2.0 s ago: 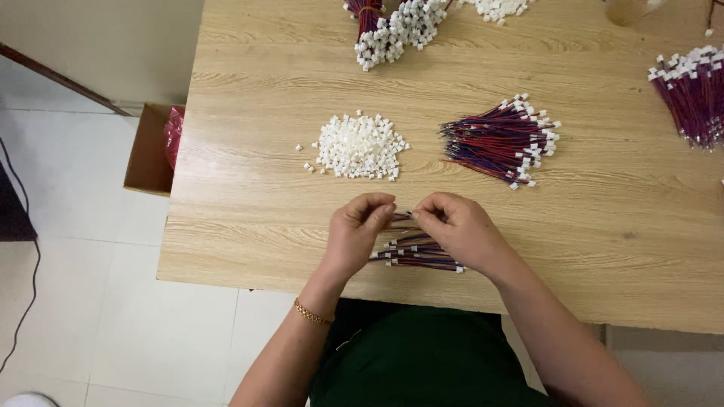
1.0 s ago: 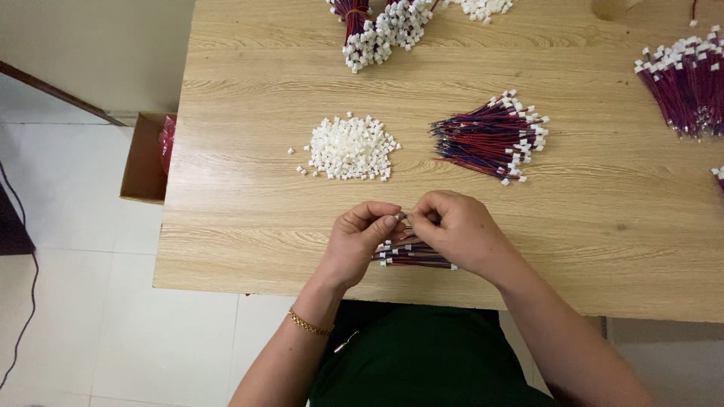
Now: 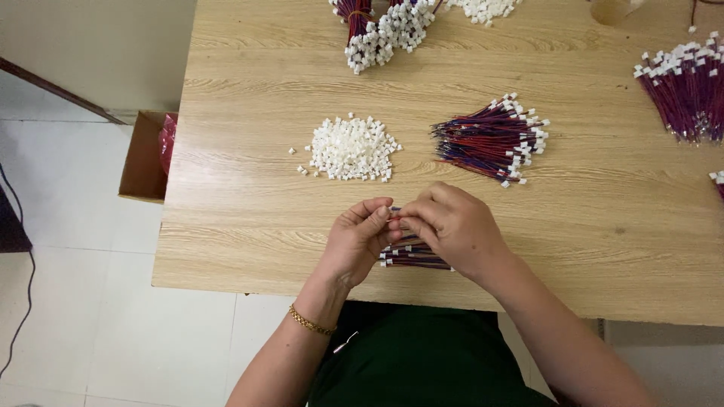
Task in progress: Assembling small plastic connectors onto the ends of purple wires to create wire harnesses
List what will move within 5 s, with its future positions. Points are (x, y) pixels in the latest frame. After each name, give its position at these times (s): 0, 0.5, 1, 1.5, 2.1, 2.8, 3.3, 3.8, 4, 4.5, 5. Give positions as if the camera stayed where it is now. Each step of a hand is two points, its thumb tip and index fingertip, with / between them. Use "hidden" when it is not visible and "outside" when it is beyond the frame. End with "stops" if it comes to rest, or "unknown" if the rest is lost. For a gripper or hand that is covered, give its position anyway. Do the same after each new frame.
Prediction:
purple and red wire pair: (399, 210) (403, 210) (399, 210) (416, 210) (410, 214) stops
purple and red wire pair: hidden hidden hidden hidden (496, 165) (435, 201) (433, 195) (413, 209) (411, 209) (401, 216) (416, 203)
left hand: (384, 211)/(389, 204) (387, 212)/(393, 204) (391, 213)/(395, 206) (379, 218)/(381, 212) (377, 208)/(379, 193) (426, 203)/(433, 200) (395, 208)/(396, 211) (387, 194)/(401, 201) (397, 208)/(403, 210) (391, 220)/(393, 224) (387, 190)/(382, 181)
right hand: (404, 218)/(406, 217) (409, 212)/(419, 212) (403, 212)/(414, 216) (490, 192)/(501, 187) (523, 173)/(533, 163) (445, 200)/(446, 186) (464, 181)/(471, 153) (423, 211)/(421, 213) (420, 210)/(420, 213) (411, 212)/(405, 208) (422, 210)/(422, 210)

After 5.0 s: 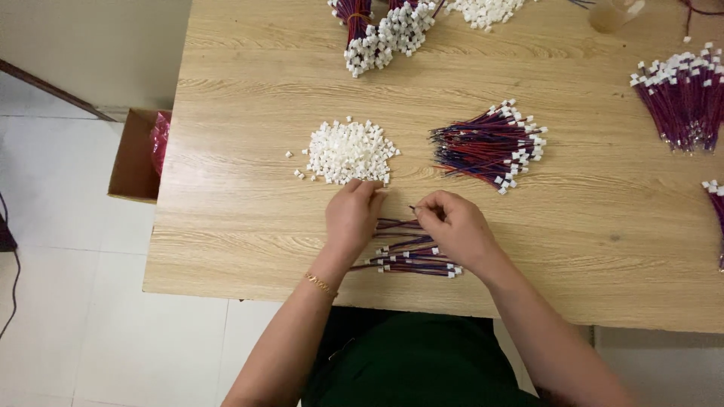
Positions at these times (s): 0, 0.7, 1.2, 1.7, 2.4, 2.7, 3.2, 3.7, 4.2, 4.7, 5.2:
purple and red wire pair: (414, 209) (417, 213) (411, 223) (410, 223) (406, 225) (405, 219) (406, 216) (405, 217) (410, 220) stops
small white plastic connector: hidden (392, 199) (398, 218) (398, 218) (402, 222) (395, 213) (395, 214) (400, 214) hidden hidden hidden
purple and red wire pair: hidden hidden hidden hidden hidden hidden hidden hidden hidden (488, 161) (505, 160)
left hand: (384, 195)/(380, 186) (390, 203)/(390, 198) (393, 220)/(396, 210) (392, 220)/(397, 211) (399, 224)/(402, 216) (388, 216)/(393, 209) (389, 217)/(394, 209) (394, 219)/(397, 211) (379, 224)/(381, 219) (382, 211)/(385, 195) (410, 209)/(408, 177)
right hand: (420, 217)/(420, 216) (425, 219)/(424, 218) (414, 229)/(420, 231) (416, 227)/(421, 229) (409, 231)/(413, 230) (405, 225)/(402, 219) (409, 220)/(417, 221) (406, 222)/(412, 223) (495, 197)/(511, 190) (521, 175)/(528, 165) (543, 173)/(548, 150)

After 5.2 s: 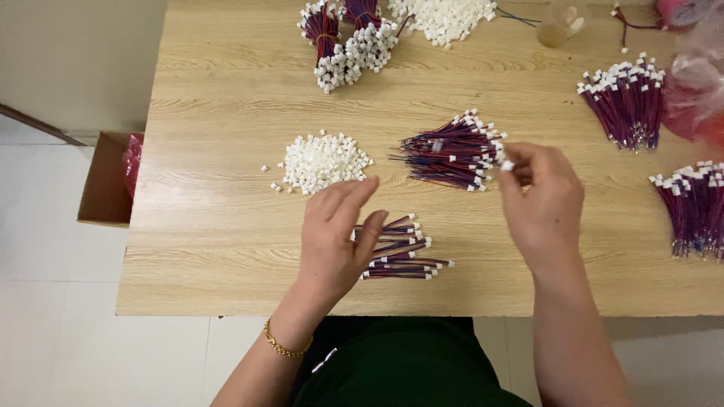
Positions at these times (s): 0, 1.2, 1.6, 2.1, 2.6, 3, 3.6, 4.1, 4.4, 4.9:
purple and red wire pair: (469, 162) (391, 216) (398, 220) (404, 212) (385, 225) (384, 216) (386, 214) (381, 215) (379, 221) (392, 211)
left hand: (383, 211)/(378, 180) (388, 220)/(389, 204) (396, 224)/(401, 225) (367, 224)/(371, 227) (380, 227)/(383, 229) (385, 221)/(385, 218) (379, 213)/(381, 212) (374, 217)/(374, 216) (373, 223)/(374, 218) (373, 199)/(364, 192)
right hand: (504, 173)/(506, 151) (418, 212)/(411, 186) (407, 220)/(398, 197) (443, 206)/(440, 181) (393, 221)/(390, 225) (397, 221)/(398, 225) (393, 218)/(396, 222) (388, 217)/(385, 210) (384, 222)/(384, 221) (398, 218)/(400, 218)

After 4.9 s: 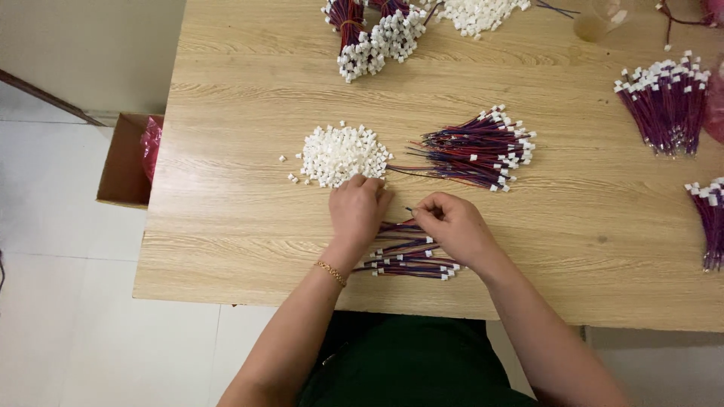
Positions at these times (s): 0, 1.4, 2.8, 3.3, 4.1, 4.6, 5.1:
purple and red wire pair: (411, 209) (406, 223) (401, 221) (400, 212) stops
left hand: (389, 194)/(381, 186) (391, 218)/(394, 210) (393, 221)/(396, 213) (384, 211)/(388, 204) stops
right hand: (417, 217)/(418, 216) (414, 229)/(418, 232) (408, 224)/(410, 226) (406, 224)/(408, 219) stops

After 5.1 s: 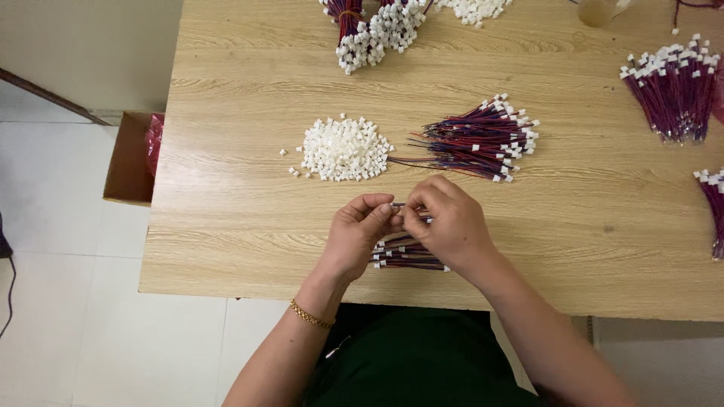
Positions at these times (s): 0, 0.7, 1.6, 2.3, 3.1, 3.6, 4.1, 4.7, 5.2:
purple and red wire pair: (402, 205) (396, 209) (385, 214) stops
small white plastic connector: (393, 205) (388, 210) (368, 213) stops
purple and red wire pair: (416, 163) (416, 163) (399, 158) (398, 201) (407, 201) (400, 214) (400, 208) (397, 207) (393, 209)
left hand: (388, 206)/(392, 199) (385, 211)/(386, 206) (374, 179)/(369, 163) (400, 203)/(400, 183) (385, 204)/(387, 206) (385, 213)/(387, 217) (378, 202)/(388, 201) (392, 204)/(394, 206) (388, 203)/(392, 203)
right hand: (406, 206)/(413, 211) (402, 213)/(407, 212) (411, 161)/(417, 158) (403, 197)/(403, 187) (433, 189)/(431, 188) (412, 206)/(411, 196) (413, 208)/(411, 212) (408, 206)/(407, 208) (402, 208)/(401, 210)

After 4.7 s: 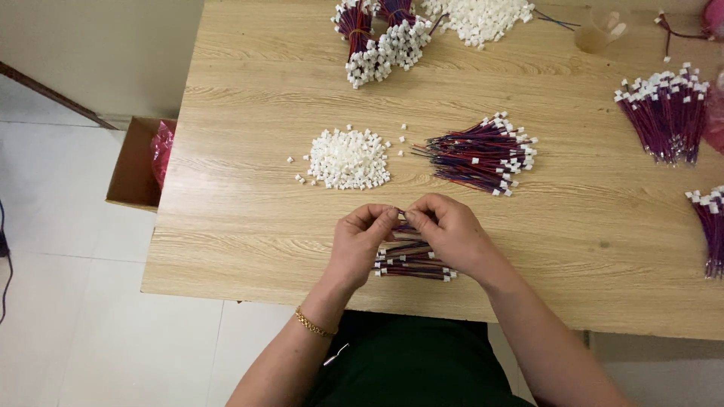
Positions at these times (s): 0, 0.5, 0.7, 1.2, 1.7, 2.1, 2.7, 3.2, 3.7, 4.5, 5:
left hand: (396, 211)/(397, 213) (392, 210)/(395, 211) (392, 211)/(394, 212) (385, 218)/(384, 221) (361, 199)/(360, 191) (364, 194)/(362, 192) (376, 208)/(383, 199) (384, 217)/(391, 210) (384, 218)/(392, 211) (392, 222)/(397, 215) (387, 221)/(393, 217)
right hand: (411, 213)/(410, 216) (405, 215)/(404, 217) (406, 217)/(405, 216) (398, 219)/(394, 216) (408, 218)/(407, 219) (408, 216)/(405, 216) (404, 222)/(405, 225) (405, 228)/(410, 232) (406, 229)/(411, 233) (409, 230)/(414, 231) (401, 227)/(403, 228)

